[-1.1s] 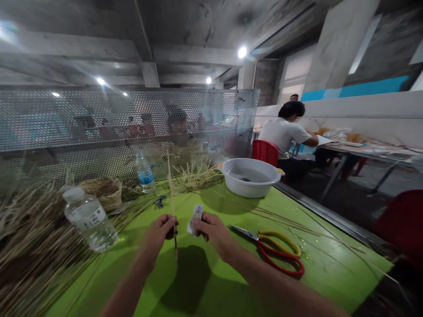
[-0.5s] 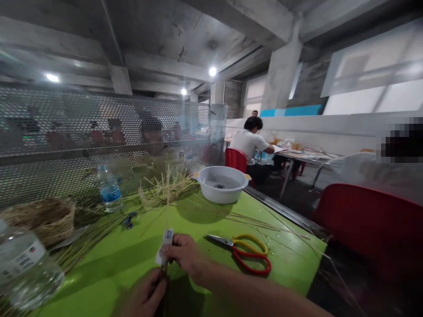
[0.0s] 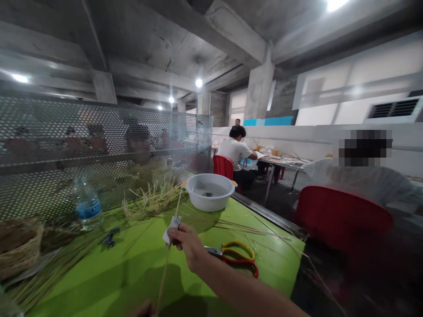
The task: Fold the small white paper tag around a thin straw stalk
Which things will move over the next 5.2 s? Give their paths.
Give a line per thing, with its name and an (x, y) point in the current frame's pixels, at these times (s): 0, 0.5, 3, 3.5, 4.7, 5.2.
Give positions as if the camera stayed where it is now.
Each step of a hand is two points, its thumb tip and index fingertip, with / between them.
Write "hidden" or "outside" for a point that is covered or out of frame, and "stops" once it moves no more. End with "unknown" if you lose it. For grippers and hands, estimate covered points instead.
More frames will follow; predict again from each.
small white paper tag: (172, 231) (169, 236) (155, 263) (173, 234) (150, 273) (163, 250)
thin straw stalk: (168, 249) (164, 258) (154, 272) (161, 266) (156, 260) (156, 271)
right hand: (169, 230)/(171, 235) (163, 240)/(165, 245) (150, 264)/(153, 271) (166, 237)/(169, 243) (145, 274)/(150, 281) (156, 253)/(159, 262)

